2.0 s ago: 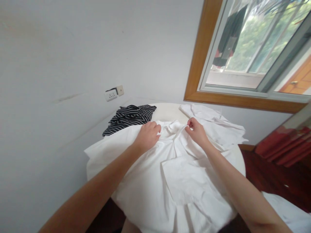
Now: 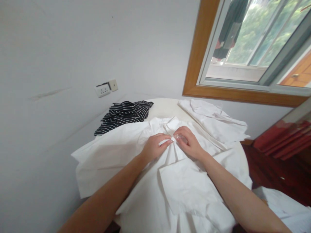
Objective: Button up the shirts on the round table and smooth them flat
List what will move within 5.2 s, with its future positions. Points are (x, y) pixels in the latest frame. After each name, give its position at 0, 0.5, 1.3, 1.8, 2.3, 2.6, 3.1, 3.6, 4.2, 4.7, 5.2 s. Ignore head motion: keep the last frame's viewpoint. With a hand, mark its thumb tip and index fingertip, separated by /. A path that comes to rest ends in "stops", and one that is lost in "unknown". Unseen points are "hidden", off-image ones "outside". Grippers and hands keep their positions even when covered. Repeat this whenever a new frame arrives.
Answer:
white short-sleeved shirt: (163, 175) (162, 175) (162, 173) (162, 160) (160, 162) stops
left hand: (171, 141)/(172, 141) (172, 144)/(171, 148) (168, 136)/(169, 139) (153, 121)/(151, 124) (159, 126)/(161, 124) (168, 132)/(170, 131) (167, 134)/(167, 139) (168, 137)/(169, 139) (171, 138)/(175, 136) (171, 137)/(172, 137) (172, 140)/(171, 141)
right hand: (177, 138)/(174, 138) (174, 146)/(170, 144) (177, 143)/(178, 144) (200, 115)/(200, 115) (176, 134)/(173, 131) (173, 151)/(174, 140) (192, 140)/(193, 140) (182, 134)/(176, 127) (177, 134)/(174, 136) (176, 140)/(171, 134) (176, 141)/(171, 139)

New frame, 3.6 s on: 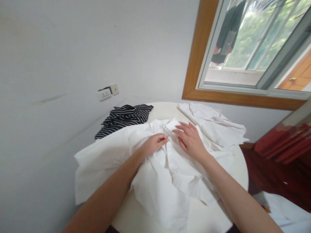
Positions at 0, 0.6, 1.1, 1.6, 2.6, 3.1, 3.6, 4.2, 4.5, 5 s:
left hand: (168, 140)/(168, 142) (171, 141)/(174, 140) (170, 140)/(171, 140) (172, 143)/(171, 144) (171, 139)/(170, 143) (171, 143)/(173, 142) (169, 143)/(173, 139) (170, 141)/(173, 140) (171, 141)/(171, 141) (173, 146)/(171, 147)
right hand: (181, 137)/(175, 131) (176, 138)/(173, 139) (176, 144)/(170, 138) (175, 145)/(171, 143) (174, 142)/(175, 144) (175, 141)/(174, 142) (176, 139)/(175, 140) (177, 139)/(175, 139) (176, 144)/(171, 139) (174, 146)/(172, 146)

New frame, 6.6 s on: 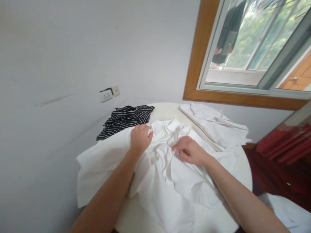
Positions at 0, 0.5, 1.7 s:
left hand: (153, 131)/(152, 129) (158, 137)/(153, 136) (154, 129)/(154, 135)
right hand: (180, 153)/(171, 152) (179, 166)/(169, 170) (172, 136)/(173, 136)

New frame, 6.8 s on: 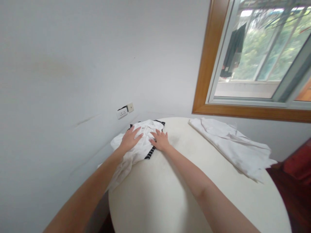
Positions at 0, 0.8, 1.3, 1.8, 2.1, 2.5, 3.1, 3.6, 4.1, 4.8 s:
white short-sleeved shirt: (136, 144) (138, 142) (141, 137) (142, 137) (143, 138) (141, 141) stops
white shirt with chest pocket: (234, 144) (234, 144) (234, 144) (234, 144) (234, 144) (233, 141) (234, 142) (227, 164) (220, 175) (205, 181)
left hand: (142, 136)/(140, 129) (139, 138)/(140, 134) (138, 115)/(139, 112) (154, 129)/(149, 122) (158, 128)/(156, 122) (175, 151)/(178, 146) (176, 154)/(180, 150) (171, 149)/(174, 144) (179, 158)/(179, 151) (172, 164)/(174, 165)
right hand: (150, 140)/(151, 132) (192, 153)/(187, 145) (191, 157)/(184, 151) (190, 157)/(184, 152) (192, 152)/(188, 149) (233, 140)/(231, 130) (226, 132)/(222, 129) (202, 186)/(192, 176) (204, 167)/(197, 162) (211, 156)/(210, 156)

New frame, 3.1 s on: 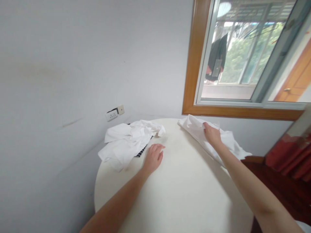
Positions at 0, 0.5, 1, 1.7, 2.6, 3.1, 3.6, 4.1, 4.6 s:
white shirt with chest pocket: (213, 138) (202, 156) (196, 167) (187, 175) (171, 208) (172, 203) stops
left hand: (161, 152)/(166, 148) (156, 147)/(160, 143) (165, 156)/(166, 150) (158, 161)/(160, 162) (166, 149)/(171, 147) (166, 153)/(169, 151) stops
right hand: (206, 130)/(204, 127) (180, 177)/(172, 170) (184, 161)/(179, 157) (194, 152)/(194, 153) (172, 197)/(166, 190) (172, 153)/(171, 150) stops

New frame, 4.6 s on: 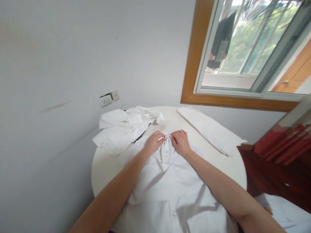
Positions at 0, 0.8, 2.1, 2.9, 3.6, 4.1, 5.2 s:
white shirt with chest pocket: (171, 184) (170, 184) (169, 179) (170, 179) (170, 179) (169, 178) (171, 181)
left hand: (166, 138)/(166, 138) (167, 141)/(166, 141) (165, 138)/(168, 138) (164, 141)/(165, 139) (163, 140)/(164, 139) (161, 137)/(158, 137) (160, 134)/(159, 130)
right hand: (171, 137)/(170, 138) (169, 142)/(169, 141) (176, 129)/(175, 128) (169, 140)/(165, 134) (167, 142)/(163, 136) (169, 137)/(168, 137) (175, 143)/(170, 134)

